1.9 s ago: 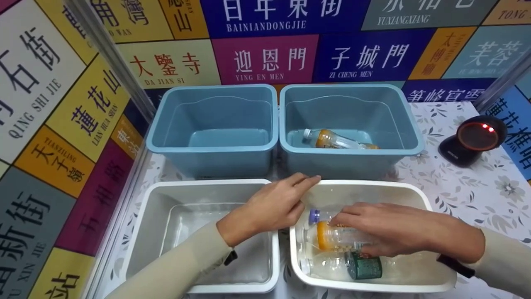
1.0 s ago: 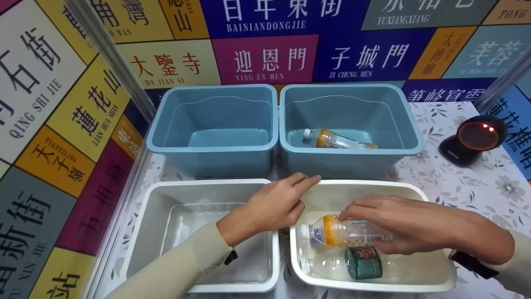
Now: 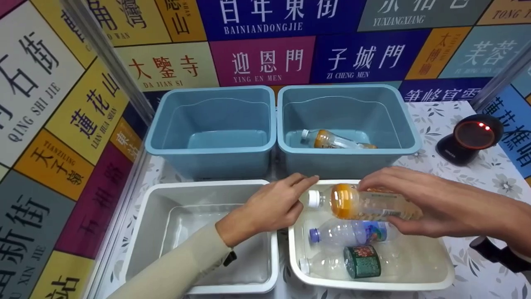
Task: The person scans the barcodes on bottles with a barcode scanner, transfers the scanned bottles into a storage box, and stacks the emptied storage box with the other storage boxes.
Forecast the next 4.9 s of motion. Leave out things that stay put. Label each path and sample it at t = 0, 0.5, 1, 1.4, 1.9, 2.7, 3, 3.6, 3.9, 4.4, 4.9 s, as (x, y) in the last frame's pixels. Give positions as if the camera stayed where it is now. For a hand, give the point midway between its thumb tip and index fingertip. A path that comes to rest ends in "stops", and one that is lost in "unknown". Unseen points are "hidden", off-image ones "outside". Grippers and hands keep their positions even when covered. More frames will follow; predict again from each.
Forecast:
orange-label tea bottle with white cap: (367, 203) (375, 186) (385, 168) (394, 155) (407, 142) (434, 132) (449, 131) (467, 135) (482, 131) (480, 130) (477, 127)
right hand: (376, 205) (383, 188) (393, 168) (403, 154) (417, 140) (444, 129) (453, 125) (472, 124) (488, 121) (484, 123) (481, 123)

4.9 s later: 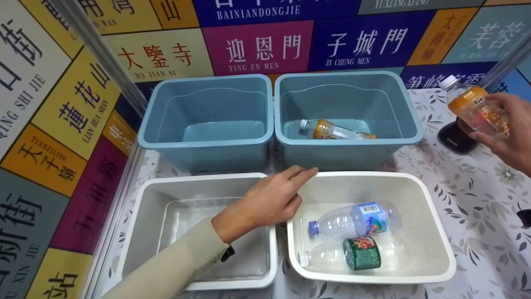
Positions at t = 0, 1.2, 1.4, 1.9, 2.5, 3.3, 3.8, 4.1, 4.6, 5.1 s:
orange-label tea bottle with white cap: (482, 114) (483, 111) (482, 112) (480, 113) (478, 114) (465, 104) (441, 103) (429, 101) (411, 97) (392, 97)
right hand: (486, 110) (492, 107) (488, 108) (487, 107) (481, 109) (475, 102) (453, 100) (444, 99) (428, 100) (405, 99)

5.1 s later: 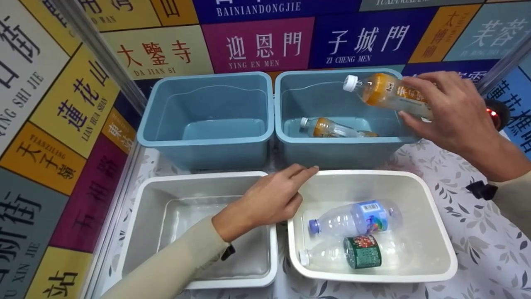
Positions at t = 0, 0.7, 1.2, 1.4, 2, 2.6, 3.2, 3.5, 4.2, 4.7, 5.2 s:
orange-label tea bottle with white cap: (393, 95) (368, 101) (350, 106) (342, 110) (339, 115) (337, 116) (341, 127) stops
right hand: (407, 97) (382, 100) (363, 105) (357, 110) (353, 115) (352, 116) (355, 115) (358, 117) (368, 128) (370, 143) (368, 158)

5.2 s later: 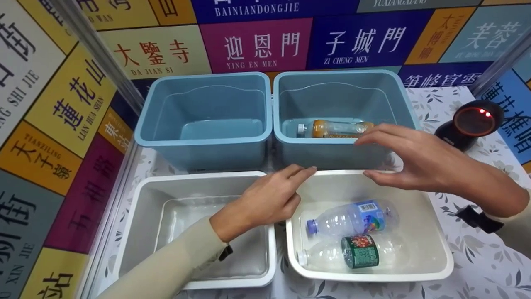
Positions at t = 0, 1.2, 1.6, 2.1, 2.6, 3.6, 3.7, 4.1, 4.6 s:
right hand: (366, 158) (359, 197) (356, 204) (353, 215) (352, 218) (350, 224) (350, 224) (347, 221) (346, 220)

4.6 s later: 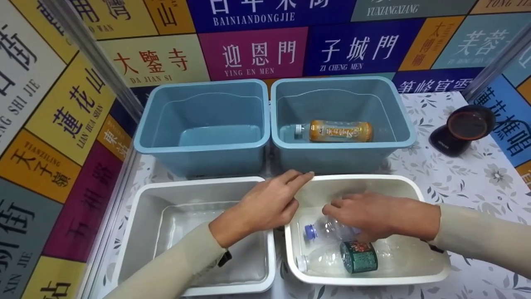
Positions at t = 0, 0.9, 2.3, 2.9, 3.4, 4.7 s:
clear water bottle with purple cap and label: (353, 225) (356, 217) (389, 182) (414, 154) (434, 146) (459, 131)
right hand: (344, 224) (348, 214) (380, 181) (407, 148) (423, 135) (456, 115)

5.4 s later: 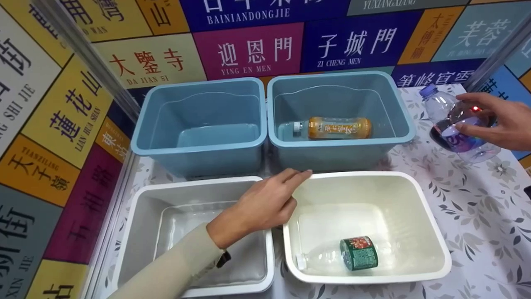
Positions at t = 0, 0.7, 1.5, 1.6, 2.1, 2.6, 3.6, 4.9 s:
clear water bottle with purple cap and label: (460, 125) (459, 122) (454, 116) (454, 116) (453, 115) (453, 114) (437, 110) (412, 100)
right hand: (461, 107) (459, 104) (458, 98) (458, 97) (457, 96) (458, 94) (442, 92) (413, 89)

